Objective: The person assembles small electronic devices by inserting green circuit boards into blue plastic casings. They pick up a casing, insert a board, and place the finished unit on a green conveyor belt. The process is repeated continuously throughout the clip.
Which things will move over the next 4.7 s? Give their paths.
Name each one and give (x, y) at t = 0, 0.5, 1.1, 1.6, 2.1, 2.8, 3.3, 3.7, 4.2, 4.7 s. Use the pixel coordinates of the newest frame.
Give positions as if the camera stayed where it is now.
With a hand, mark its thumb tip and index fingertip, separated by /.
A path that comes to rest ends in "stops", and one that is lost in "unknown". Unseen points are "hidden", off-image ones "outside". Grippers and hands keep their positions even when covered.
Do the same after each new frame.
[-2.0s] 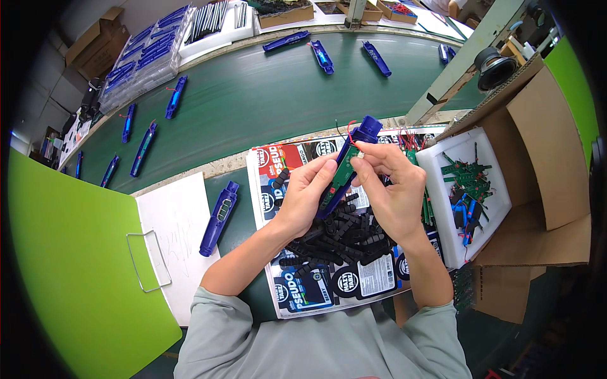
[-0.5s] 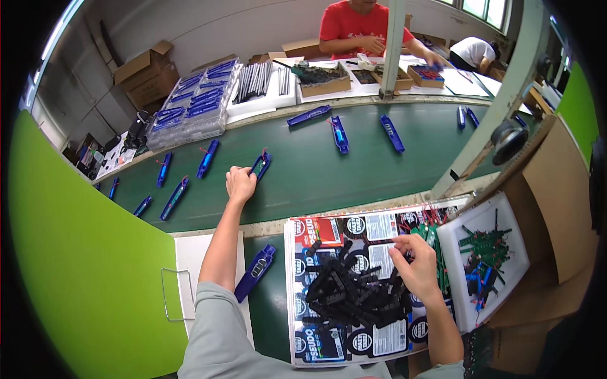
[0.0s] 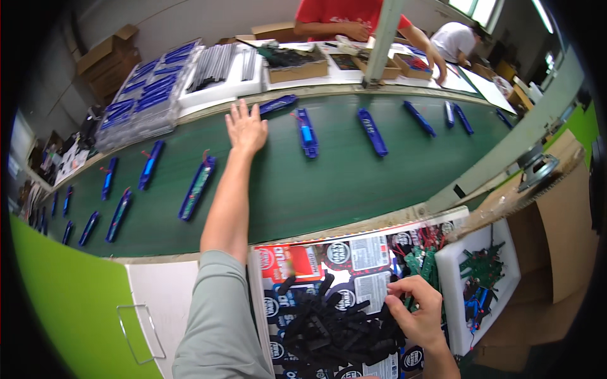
blue plastic casing: (275, 105) (292, 153) (444, 362) (366, 343) (387, 315) (397, 314) (423, 338) (418, 324) (396, 309) (394, 316)
green circuit board: hidden hidden hidden hidden hidden hidden hidden hidden (509, 249) (389, 324)
black rubber button strip: hidden hidden hidden (385, 301) (411, 300) (386, 302) (379, 291) (375, 283) (371, 279) (388, 281)
left hand: (264, 121)/(253, 107) (248, 146)/(248, 135) (290, 245)/(296, 219) (325, 255)/(331, 229) (372, 295)/(375, 272) (375, 304)/(381, 284) (364, 303)/(373, 292) (364, 295)/(366, 280) (366, 294)/(367, 276) (369, 291)/(383, 272)
right hand: (387, 300)/(393, 288) (440, 300)/(444, 293) (412, 302)/(414, 295) (390, 309)/(393, 304) (408, 308)/(412, 286) (398, 297)/(405, 287) (388, 302)/(423, 264) (489, 244)/(485, 237) (514, 248)/(522, 234) (407, 306)/(419, 290)

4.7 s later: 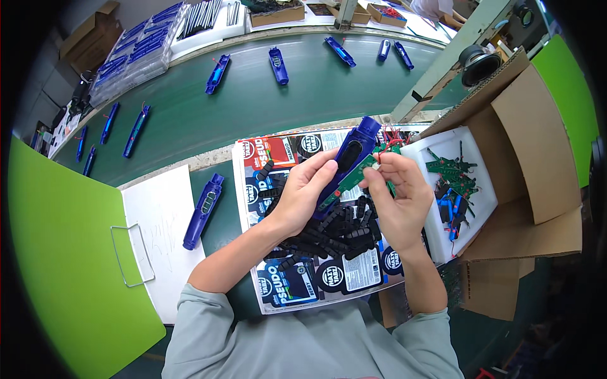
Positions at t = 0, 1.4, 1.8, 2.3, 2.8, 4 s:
blue plastic casing: (347, 161) (223, 89) (164, 115) (112, 150) stops
blue plastic casing: (278, 66) (278, 66) (278, 66) (278, 66) (301, 95) (328, 153)
green circuit board: (349, 181) (221, 90) (162, 117) (112, 150) stops
black rubber button strip: hidden hidden hidden (304, 173) (346, 137) (325, 149)
left hand: (333, 161)/(347, 150) (226, 108)/(225, 94) (155, 132)/(151, 127) (240, 68)/(227, 66) (293, 100)/(294, 92) (324, 158)/(326, 154)
right hand: (368, 173)/(376, 155) (355, 185)/(363, 169) (348, 182)/(350, 171) (309, 175)/(313, 165) (358, 130)/(359, 130) (460, 165)/(456, 157)

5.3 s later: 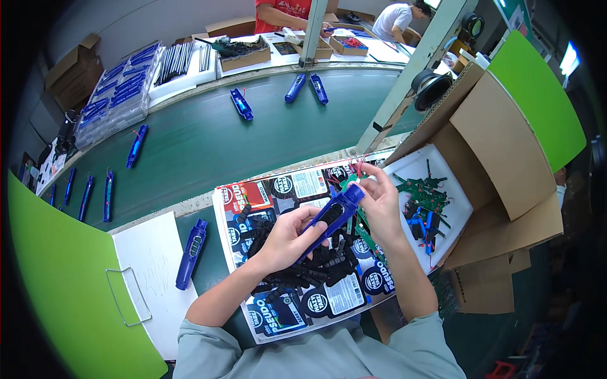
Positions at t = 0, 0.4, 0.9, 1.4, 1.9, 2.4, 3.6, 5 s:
blue plastic casing: (332, 216) (298, 196) (306, 199) (310, 204) (281, 173) (167, 151) (121, 183) (121, 183)
blue plastic casing: (295, 87) (295, 87) (295, 87) (295, 87) (295, 87) (295, 87) (281, 97) (337, 204)
green circuit board: (352, 181) (341, 204) (304, 211) (309, 207) (280, 174) (165, 153) (121, 183) (121, 183)
black rubber button strip: (331, 214) (304, 187) (311, 190) hidden hidden hidden hidden hidden
black rubber button strip: hidden hidden hidden hidden hidden (335, 202) (327, 213) (324, 202)
left hand: (325, 225)/(330, 218) (303, 199)/(307, 192) (292, 194)/(309, 185) (300, 203)/(312, 192) (278, 186)/(282, 174) (161, 160)/(156, 152) (237, 124)/(234, 118) (303, 212)/(302, 202)
right hand: (353, 185)/(356, 168) (367, 187)/(374, 172) (321, 199)/(326, 185) (318, 198)/(328, 183) (316, 197)/(328, 174) (334, 208)/(337, 199) (326, 215)/(325, 205) (328, 203)/(333, 192)

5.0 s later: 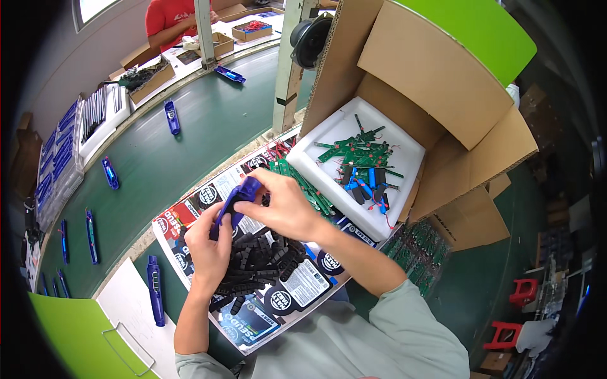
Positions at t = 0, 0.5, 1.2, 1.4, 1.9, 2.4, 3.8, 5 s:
blue plastic casing: (235, 204) (199, 198) (195, 200) (185, 209) (184, 213) (158, 218) (164, 219) (108, 189)
green circuit board: hidden hidden (367, 123) (358, 116) (223, 214) (183, 220) (154, 236) (109, 192)
black rubber button strip: (237, 202) (208, 198) (208, 197) (212, 199) (224, 191) (204, 184) (213, 191) hidden
left hand: (226, 217)/(223, 208) (205, 208)/(209, 203) (205, 207)/(210, 201) (212, 211)/(215, 204) (222, 203)/(230, 197) (193, 197)/(209, 185) (201, 200)/(215, 185) (121, 203)/(118, 193)
right hand: (240, 202)/(244, 189) (367, 130)/(361, 128) (374, 131)/(373, 123) (363, 117)/(369, 111) (269, 191)/(273, 182) (239, 191)/(234, 177) (220, 192)/(209, 178) (251, 201)/(249, 184)

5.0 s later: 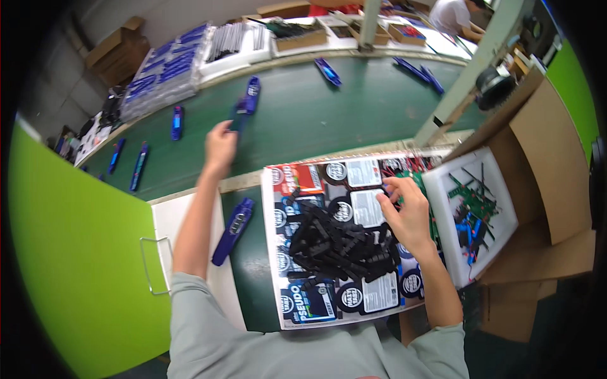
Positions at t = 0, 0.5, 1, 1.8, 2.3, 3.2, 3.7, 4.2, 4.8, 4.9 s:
blue plastic casing: (237, 116) (194, 136) (152, 160) stops
blue plastic casing: (251, 95) (251, 95) (244, 88) (387, 178) (387, 185) (389, 211) (377, 207) (355, 182) (363, 186) (364, 186)
green circuit board: (236, 118) (194, 137) (153, 159) stops
green circuit board: hidden hidden hidden hidden hidden (475, 201) (422, 178) (385, 204) (362, 202) (363, 201)
black rubber button strip: hidden (349, 195) (354, 205) (384, 180) (353, 176) (386, 210) (380, 200) (359, 172) (367, 175) (367, 176)
left hand: (232, 133)/(232, 123) (208, 109)/(203, 97) (237, 105)/(236, 96) (372, 187)/(372, 179) (346, 185)/(346, 181) (373, 217)/(376, 205) (374, 210)/(376, 202) (354, 184)/(361, 171) (351, 182)/(365, 169) (351, 183)/(367, 171)
right hand: (382, 197)/(387, 182) (356, 206)/(353, 199) (365, 206)/(360, 198) (392, 176)/(406, 162) (447, 171)/(448, 163) (487, 218)/(489, 207) (417, 182)/(431, 163) (404, 193)/(415, 174) (381, 189)/(384, 173) (381, 188)/(383, 175)

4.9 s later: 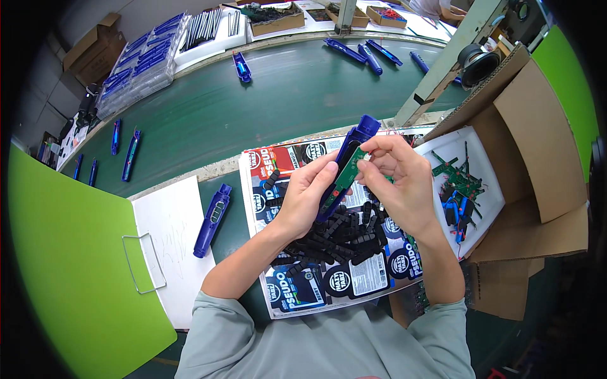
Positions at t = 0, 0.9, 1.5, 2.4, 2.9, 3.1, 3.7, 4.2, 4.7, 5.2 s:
blue plastic casing: (345, 164) (313, 126) (193, 116) (166, 139) stops
blue plastic casing: (345, 51) (345, 51) (345, 51) (345, 51) (317, 48) (314, 46) (492, 148) (459, 182) (485, 192) (464, 169)
green circuit board: (344, 178) (313, 127) (191, 117) (166, 139) stops
black rubber button strip: hidden hidden (364, 181) (396, 222) (410, 224) (404, 218) (378, 167) (374, 170) (356, 172) (333, 155)
left hand: (332, 162)/(347, 149) (304, 143)/(307, 132) (183, 129)/(178, 115) (327, 74)/(311, 78) (308, 64)/(286, 64) (288, 74)/(278, 66) (341, 158)/(343, 144) (358, 181)/(356, 177) (351, 177)/(355, 171) (330, 162)/(334, 160)
right hand: (363, 166)/(364, 151) (375, 168)/(390, 140) (366, 189)/(374, 185) (394, 228)/(402, 214) (407, 230)/(412, 218) (406, 226)/(409, 213) (392, 164)/(397, 156) (387, 160)/(408, 139) (405, 161)/(407, 145) (449, 169)/(448, 163)

